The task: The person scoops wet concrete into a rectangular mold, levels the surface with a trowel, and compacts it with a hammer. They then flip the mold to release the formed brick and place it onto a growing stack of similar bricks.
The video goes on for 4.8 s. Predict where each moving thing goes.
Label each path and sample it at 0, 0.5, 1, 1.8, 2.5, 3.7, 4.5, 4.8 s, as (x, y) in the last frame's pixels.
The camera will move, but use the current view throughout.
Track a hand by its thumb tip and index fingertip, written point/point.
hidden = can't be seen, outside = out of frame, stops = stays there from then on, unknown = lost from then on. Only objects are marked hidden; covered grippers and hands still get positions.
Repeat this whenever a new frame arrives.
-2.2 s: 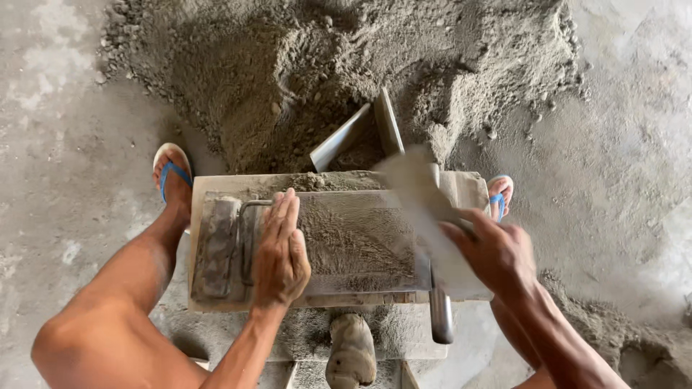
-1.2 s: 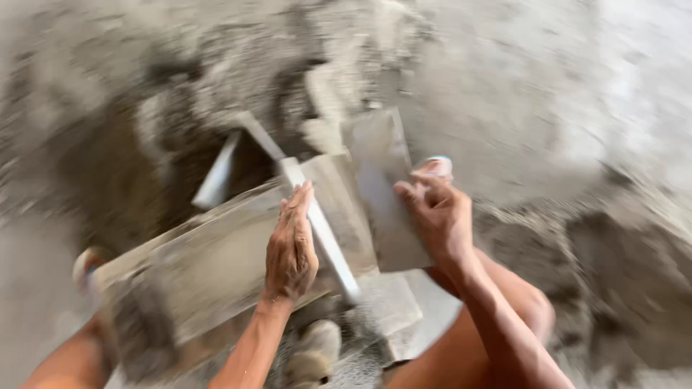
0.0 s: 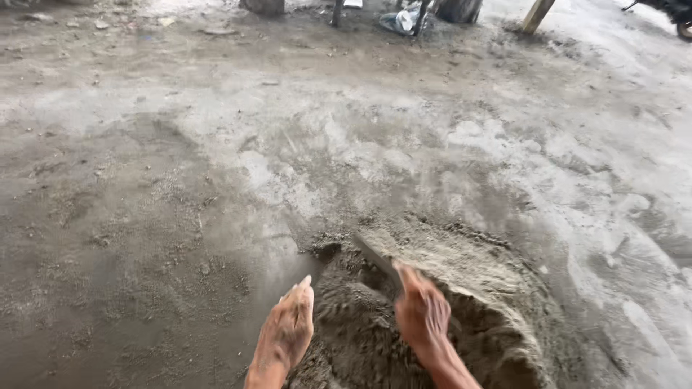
thin flat metal scraper plate: (384, 263) (364, 253) (347, 329) (309, 270) outside (439, 385) outside (426, 329)
left hand: (311, 300)/(311, 283) (282, 286)/(284, 280) (269, 338)/(272, 329) (199, 345)/(209, 335) outside outside outside outside
right hand: (415, 296)/(400, 270) (383, 257)/(366, 247) (377, 334)/(352, 328) (308, 280)/(295, 275) outside outside outside (463, 377)/(451, 352)

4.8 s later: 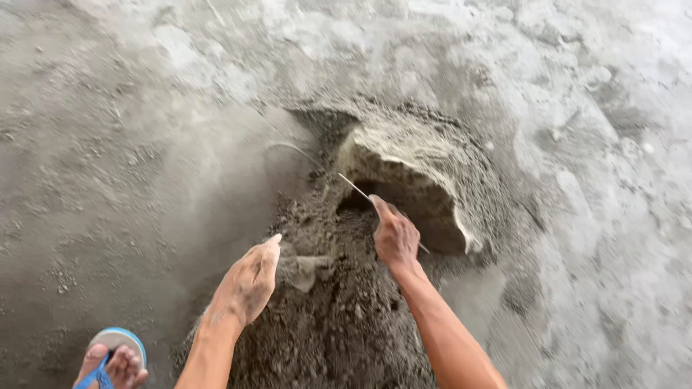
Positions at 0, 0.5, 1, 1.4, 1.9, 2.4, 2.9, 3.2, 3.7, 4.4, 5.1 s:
thin flat metal scraper plate: (369, 199) (347, 221) (423, 316) (358, 262) (225, 294) (210, 322) stops
left hand: (277, 253)/(283, 243) (245, 266)/(259, 251) (314, 307)/(322, 292) (277, 326)/(287, 303) outside unknown
right hand: (385, 227)/(377, 207) (361, 245)/(350, 239) (414, 363)/(428, 337) (357, 335)/(364, 295) outside unknown

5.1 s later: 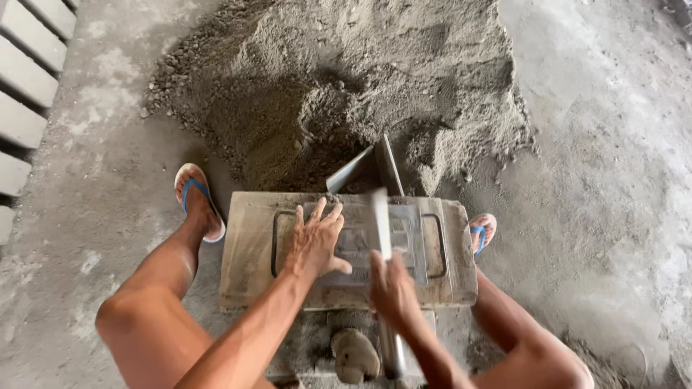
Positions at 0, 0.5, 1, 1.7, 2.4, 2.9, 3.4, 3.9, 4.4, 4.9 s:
rectangular steel mold with side handles: (359, 244) (359, 244) (359, 244) (359, 244) (359, 244) (362, 245) (366, 243) (379, 378) (366, 336) (359, 322)
press plate with block handle: (357, 240) (355, 239) (365, 233) (364, 237) (360, 234) (366, 238) (369, 240) (383, 380) (378, 370) (378, 370)
steel pipe hammer: (386, 281) (383, 277) (389, 272) (400, 268) (383, 280) (466, 235) (458, 246) stops
left hand: (352, 277)/(341, 221) (348, 278)/(341, 226) (353, 274)/(344, 221) (354, 274)/(343, 215) (352, 274)/(340, 215) (295, 203)/(289, 213) (297, 203)/(292, 215) (305, 317)/(305, 327) (302, 329)/(306, 337) (320, 320)/(322, 331)
right hand: (383, 251)/(381, 262) (373, 244)/(368, 273) (385, 253)/(382, 273) (400, 244)/(391, 263) (384, 252)/(373, 274) (460, 236)/(471, 251) (440, 213)/(436, 211) (471, 339)/(462, 346) (438, 329)/(425, 340) (460, 338)/(450, 329)

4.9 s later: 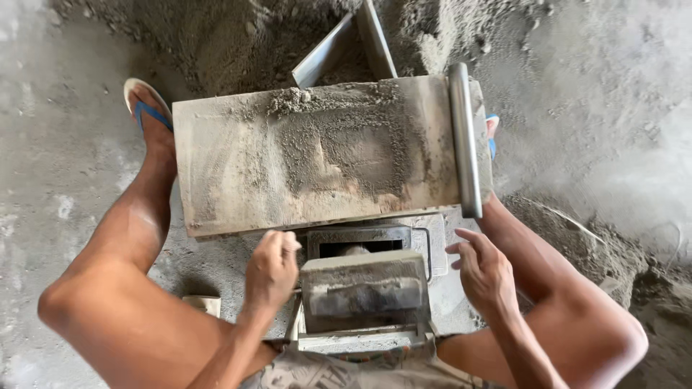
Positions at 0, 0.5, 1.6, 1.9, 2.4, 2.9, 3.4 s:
press plate with block handle: (364, 296) (374, 294) (217, 149) (215, 169) stops
fresh concrete brick: (363, 270) (363, 270) (363, 270) (363, 270) (367, 284) outside hidden
black rectangular base plate: hidden hidden (345, 268) (345, 268) (362, 253) outside hidden
left hand: (295, 250)/(300, 260) (392, 338)/(380, 292) (217, 179)/(181, 180) (257, 249)/(288, 253) (278, 254)/(321, 260) outside unknown
right hand: (463, 253)/(451, 242) (440, 333)/(447, 291) (284, 168)/(256, 124) (471, 243)/(450, 236) (429, 255)/(408, 268) outside unknown

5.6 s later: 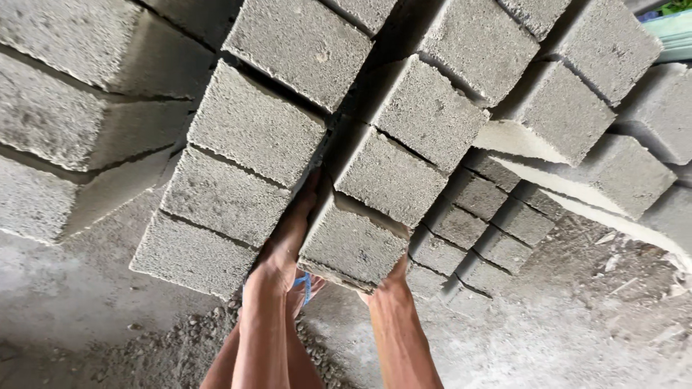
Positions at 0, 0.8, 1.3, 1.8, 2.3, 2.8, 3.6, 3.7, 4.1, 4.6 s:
fresh concrete brick: (355, 246) (365, 258) hidden hidden hidden hidden hidden hidden hidden hidden
black rectangular base plate: (335, 278) (351, 286) hidden hidden hidden hidden outside outside outside outside
left hand: (324, 190)/(317, 179) (303, 275)/(292, 263) unknown
right hand: (370, 269)/(394, 254) (378, 274)/(361, 257) unknown

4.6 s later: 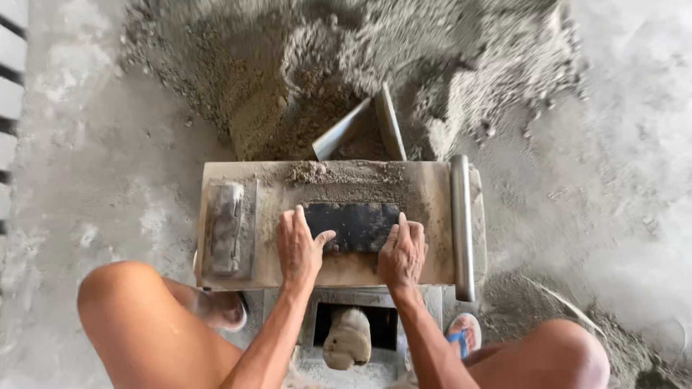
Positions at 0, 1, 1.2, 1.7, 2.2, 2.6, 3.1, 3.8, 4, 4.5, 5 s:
rectangular steel mold with side handles: (355, 327) (363, 330) (361, 339) (367, 287) (365, 233) stops
metal scoop blade: (341, 131) (341, 131) (341, 131) (341, 131) (341, 131) (341, 131) (256, 37) (324, 99) (316, 120) (317, 113) (320, 92)
metal scoop blade: (389, 122) (389, 122) (389, 122) (389, 122) (389, 122) (389, 122) (374, 8) (375, 88) (392, 107) (387, 120) (432, 93)
left hand: (337, 241)/(298, 216) (304, 309)/(287, 321) (299, 320)/(295, 329) (252, 269)/(254, 276) (261, 207)/(265, 217) (335, 127)/(323, 124) (257, 33)/(254, 38) (316, 108)/(315, 113) (311, 127)/(309, 135) (319, 125)/(316, 127) (318, 124)/(318, 130)
right hand: (402, 236)/(404, 222) (427, 334)/(435, 320) (426, 338)/(427, 337) (470, 272)/(451, 283) (452, 203)/(442, 216) (400, 129)/(410, 122) (384, 14)/(385, 8) (381, 95)/(385, 101) (392, 113)/(398, 126) (392, 133)/(393, 142) (429, 132)/(426, 131)

